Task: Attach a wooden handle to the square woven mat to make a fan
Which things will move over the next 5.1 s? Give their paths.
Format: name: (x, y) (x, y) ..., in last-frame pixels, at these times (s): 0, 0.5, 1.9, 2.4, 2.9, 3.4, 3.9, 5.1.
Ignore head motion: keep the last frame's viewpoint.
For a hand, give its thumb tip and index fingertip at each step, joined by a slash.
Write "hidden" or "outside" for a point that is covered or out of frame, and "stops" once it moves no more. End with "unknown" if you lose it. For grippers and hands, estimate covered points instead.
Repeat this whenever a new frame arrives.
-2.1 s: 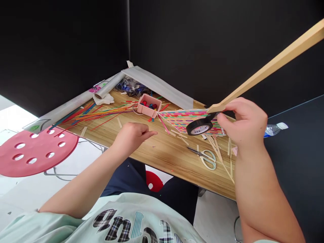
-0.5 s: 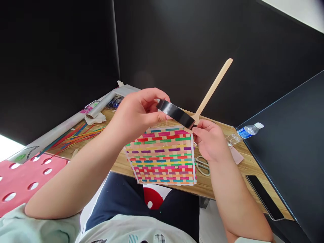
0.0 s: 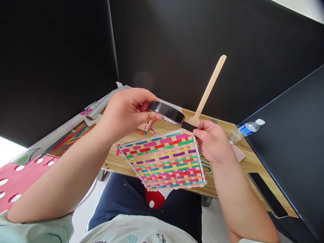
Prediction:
square multicolored woven mat: (166, 161) (172, 164) (153, 157) (156, 147) (167, 129) (163, 137) (165, 139) (165, 139)
flat wooden fan handle: (209, 90) (221, 86) (217, 88) (208, 89) (234, 148) (179, 185) (171, 182) (171, 182)
roll of black tape: (166, 112) (160, 115) (172, 126) (172, 119) (192, 116) (176, 150) (166, 156) (167, 154)
white-handled scissors: (206, 165) (206, 165) (206, 165) (206, 165) (206, 165) (206, 165) (198, 157) (209, 180)
left hand: (161, 113)/(157, 109) (151, 114)/(151, 111) (167, 128)/(167, 125) (164, 118)/(175, 118) (178, 115)/(192, 112) (170, 151)/(179, 151) (160, 158)/(161, 147) (163, 155)/(162, 149)
right hand: (190, 131)/(197, 133) (197, 135)/(203, 137) (190, 131)/(190, 131) (183, 126)/(183, 126) (190, 133)/(189, 133) (177, 161)/(172, 160) (196, 163)/(195, 158) (203, 192)/(209, 183)

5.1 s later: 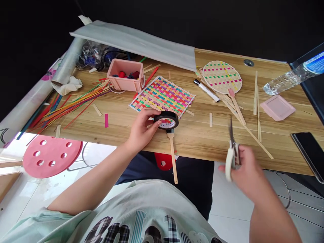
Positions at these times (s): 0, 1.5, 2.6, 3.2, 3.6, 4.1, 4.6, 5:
square multicolored woven mat: (162, 99) (162, 99) (162, 99) (162, 99) (162, 99) (171, 88) (178, 67) (178, 24)
flat wooden fan handle: (173, 155) (173, 155) (173, 155) (188, 132) (187, 144) (194, 139) (214, 117) (196, 96)
roll of black tape: (166, 120) (169, 124) (100, 105) stops
white-handled scissors: (232, 150) (180, 149) (214, 124) (230, 122) stops
left hand: (161, 122)/(159, 114) (163, 128)/(163, 121) (99, 105)/(87, 100) (131, 117)/(131, 118) (173, 120)/(176, 119) (178, 108)/(181, 108) (195, 73)/(192, 81) (187, 82)/(189, 83)
right hand: (220, 162)/(230, 151) (183, 161)/(191, 162) (214, 131)/(220, 129) (189, 138)/(187, 132) (180, 130)/(183, 124) (186, 101)/(189, 104) (200, 74)/(198, 70) (200, 71)/(200, 72)

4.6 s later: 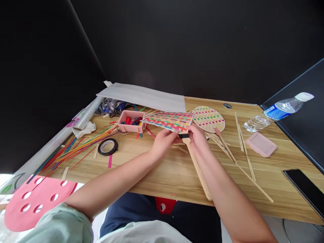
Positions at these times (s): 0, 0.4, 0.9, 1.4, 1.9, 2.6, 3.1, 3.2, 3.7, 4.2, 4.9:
square multicolored woven mat: (170, 122) (167, 102) (188, 98) (190, 90) (193, 88) (196, 89) (203, 86) (204, 84) (198, 84) (201, 82) (189, 79)
flat wooden fan handle: (196, 165) (185, 164) (170, 155) (171, 161) (171, 159) (176, 146) (177, 146) (177, 144) (175, 142) (176, 142) (173, 139)
left hand: (181, 128)/(180, 130) (175, 136)/(177, 134) (174, 132)/(180, 135) (173, 133)/(179, 140) (175, 134)/(179, 138) (181, 141)/(180, 138) (179, 140)/(183, 138) (180, 139)/(183, 138) (180, 137)/(181, 138) (178, 136)/(177, 139) (175, 134)/(176, 134)
right hand: (185, 126)/(184, 123) (184, 127)/(185, 126) (185, 125)/(188, 129) (183, 127)/(187, 129) (182, 128)/(186, 130) (183, 127)/(186, 129) (184, 130)/(188, 127) (185, 130)/(188, 127) (186, 128)/(187, 124) (187, 128)/(187, 122) (181, 130)/(181, 121)

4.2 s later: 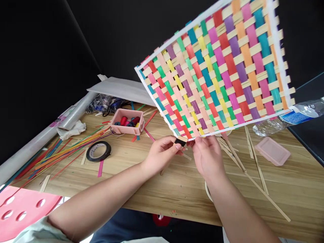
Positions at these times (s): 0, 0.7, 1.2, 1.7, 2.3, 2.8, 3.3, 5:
square multicolored woven mat: (213, 78) (199, 68) (189, 70) (243, 78) (234, 43) (230, 56) (223, 48) (134, 105)
flat wooden fan handle: (177, 146) (174, 143) (173, 140) (187, 135) (186, 137) (186, 135) (186, 136) (191, 135)
left hand: (183, 146)/(182, 148) (180, 142)/(181, 142) (177, 138)/(180, 131) (170, 131)/(171, 130) (170, 131)/(170, 131) (171, 131)/(170, 131) (171, 132)/(170, 132) (118, 109)/(131, 102)
right hand: (195, 136)/(195, 127) (188, 138)/(187, 126) (171, 144)/(170, 144) (185, 135)/(183, 136) (186, 135)/(185, 136) (184, 137)/(183, 138) (185, 136)/(184, 137) (191, 136)/(188, 135)

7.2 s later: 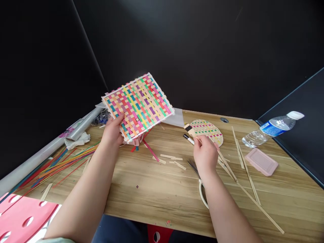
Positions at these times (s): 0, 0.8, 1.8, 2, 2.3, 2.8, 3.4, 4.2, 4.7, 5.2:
square multicolored woven mat: (139, 107) (161, 163) stops
flat wooden fan handle: (194, 136) (175, 154) (171, 150) (171, 150) (171, 150) (169, 151) (173, 160) (169, 152) (168, 151) (171, 150)
left hand: (127, 114)/(126, 111) (159, 144)/(157, 151) (165, 148)/(166, 147) (168, 149)/(166, 149) (168, 148)/(165, 148) (165, 147)/(159, 150) (160, 151)/(156, 152) (164, 148)/(162, 150) (160, 148)/(156, 149) (166, 145)/(163, 146)
right hand: (197, 138)/(197, 140) (176, 158)/(176, 165) (174, 155)/(175, 161) (176, 156)/(176, 161) (174, 156)/(176, 162) (172, 157)/(173, 163) (173, 159)/(173, 168) (172, 158)/(173, 164) (170, 156)/(172, 163) (173, 154)/(174, 162)

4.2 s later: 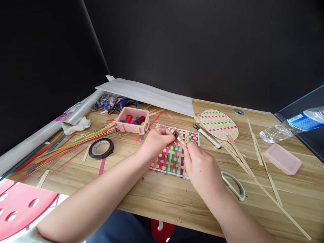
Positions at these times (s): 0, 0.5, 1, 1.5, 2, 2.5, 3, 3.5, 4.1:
flat wooden fan handle: (182, 142) (182, 142) (186, 139) (185, 140) (182, 142) (189, 150) (186, 138) (183, 142) (182, 142)
left hand: (176, 137)/(174, 139) (172, 137)/(168, 138) (182, 134)/(177, 134) (179, 136)/(175, 135) (176, 137)/(175, 136) (180, 143)/(179, 145) (179, 135)/(176, 135) (172, 139)/(163, 138) (172, 138)/(160, 139)
right hand: (186, 149)/(187, 156) (185, 147)/(186, 156) (189, 145)/(191, 154) (187, 147)/(187, 155) (187, 149)/(184, 155) (190, 149)/(192, 164) (189, 147)/(189, 155) (186, 149)/(186, 156) (185, 149)/(185, 158)

